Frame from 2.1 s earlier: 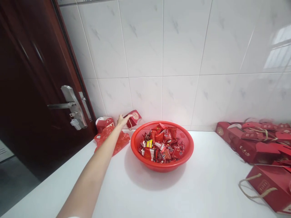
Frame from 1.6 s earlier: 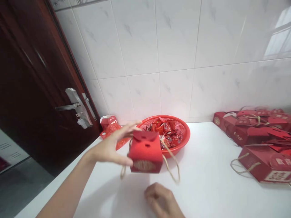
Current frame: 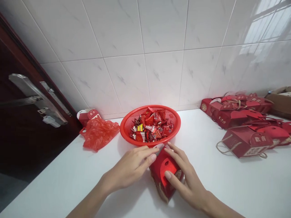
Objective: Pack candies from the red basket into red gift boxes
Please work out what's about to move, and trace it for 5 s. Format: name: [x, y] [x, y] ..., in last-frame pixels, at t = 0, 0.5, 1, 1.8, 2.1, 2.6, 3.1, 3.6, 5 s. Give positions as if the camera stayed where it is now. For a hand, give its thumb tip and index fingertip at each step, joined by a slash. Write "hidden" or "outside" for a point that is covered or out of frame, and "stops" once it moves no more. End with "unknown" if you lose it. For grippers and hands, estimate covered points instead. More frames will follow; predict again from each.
red gift box with rope handles: [166, 173] [169, 167] [154, 176] [155, 193] [157, 198] [157, 197] [153, 179] [150, 177] [150, 177]
left hand: [158, 157]/[164, 149] [161, 164]/[163, 164] [156, 158]/[146, 167] [138, 193]/[160, 165] [139, 200]/[163, 169] [140, 199]/[164, 170] [139, 169]/[152, 152] [143, 156]/[153, 151] [151, 135]/[152, 132]

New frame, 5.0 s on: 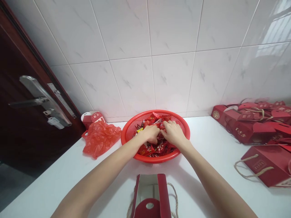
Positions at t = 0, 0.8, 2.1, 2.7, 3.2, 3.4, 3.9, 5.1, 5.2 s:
handful of red wrapped candies: hidden hidden hidden hidden hidden [163, 124] [162, 121] [161, 117] [162, 116]
left hand: [155, 142]/[155, 140] [152, 140]/[156, 135] [160, 142]/[162, 139] [158, 135]/[161, 137] [160, 142]/[158, 140] [158, 131]/[156, 134] [158, 117]/[156, 122] [161, 117]/[159, 115] [161, 119]/[160, 119]
right hand: [162, 130]/[163, 128] [171, 132]/[168, 130] [168, 133]/[167, 128] [168, 134]/[166, 127] [168, 136]/[166, 130] [168, 133]/[165, 128] [163, 123]/[163, 126] [165, 114]/[166, 121] [164, 113]/[164, 121]

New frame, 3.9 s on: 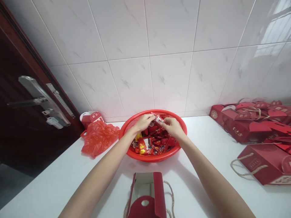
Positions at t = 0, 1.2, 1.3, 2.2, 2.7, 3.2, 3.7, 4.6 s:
handful of red wrapped candies: [159, 121] [158, 117] [160, 116] [162, 117] [167, 118] [167, 118] [165, 122] [164, 120]
left hand: [156, 116]/[153, 122] [158, 117]/[156, 115] [159, 119]/[157, 119] [162, 121]/[163, 118] [155, 139]/[158, 138] [159, 123]/[160, 120] [160, 118]/[161, 117] [162, 125]/[160, 113]
right hand: [160, 123]/[161, 126] [162, 114]/[163, 120] [162, 113]/[161, 120] [160, 119]/[160, 117] [166, 119]/[167, 118] [165, 119]/[167, 117] [161, 123]/[163, 120] [159, 120]/[159, 120]

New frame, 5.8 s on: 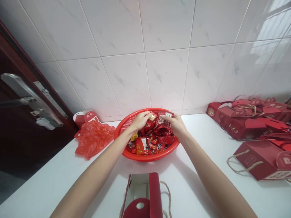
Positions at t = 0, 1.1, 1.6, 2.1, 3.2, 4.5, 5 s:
left hand: [153, 113]/[153, 118] [151, 119]/[150, 113] [150, 137]/[154, 137] [154, 150]/[151, 144] [156, 152]/[158, 146] [158, 129]/[158, 125] [152, 132]/[155, 124]

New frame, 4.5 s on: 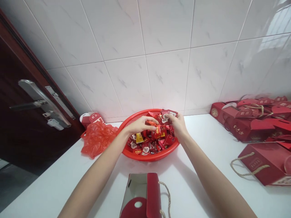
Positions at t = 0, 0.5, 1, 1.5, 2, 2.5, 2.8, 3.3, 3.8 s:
red gift box with rope handles: [141, 197] [141, 197] [141, 197] [141, 197] [141, 197] [144, 206] [141, 213] stops
handful of red wrapped candies: [168, 116] [165, 119] [160, 122] [154, 125] [140, 140] [109, 196] [116, 197] [119, 215] [120, 210]
left hand: [158, 130]/[159, 125] [153, 133]/[156, 125] [154, 128]/[153, 119] [152, 128]/[150, 119] [126, 165]/[125, 165] [133, 190]/[129, 192] outside/[132, 208] outside/[140, 204] outside/[136, 201]
right hand: [164, 114]/[166, 114] [161, 117]/[162, 115] [158, 120]/[159, 118] [147, 126]/[151, 121] [134, 140]/[139, 131] [113, 210]/[113, 184] outside/[119, 191] outside outside/[118, 211]

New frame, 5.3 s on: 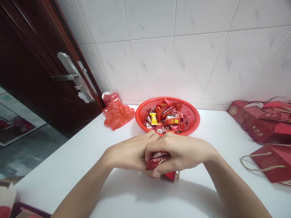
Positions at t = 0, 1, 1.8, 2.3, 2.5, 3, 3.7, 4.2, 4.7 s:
red gift box with rope handles: [162, 168] [162, 161] [162, 160] [163, 159] [163, 161] [163, 165] [164, 167] [170, 168] [170, 168]
left hand: [162, 177]/[163, 156] [160, 173]/[153, 152] [159, 170]/[153, 152] [157, 162]/[155, 150] [155, 164]/[160, 147] [156, 151]/[168, 141] [164, 175]/[172, 141] [171, 172]/[171, 146] [167, 157]/[172, 145]
right hand: [154, 178]/[152, 170] [169, 158]/[167, 156] [172, 154]/[169, 157] [176, 155]/[172, 152] [175, 154]/[172, 152] [178, 153]/[173, 151] [178, 160]/[176, 146] [175, 159]/[175, 156] [185, 153]/[185, 146]

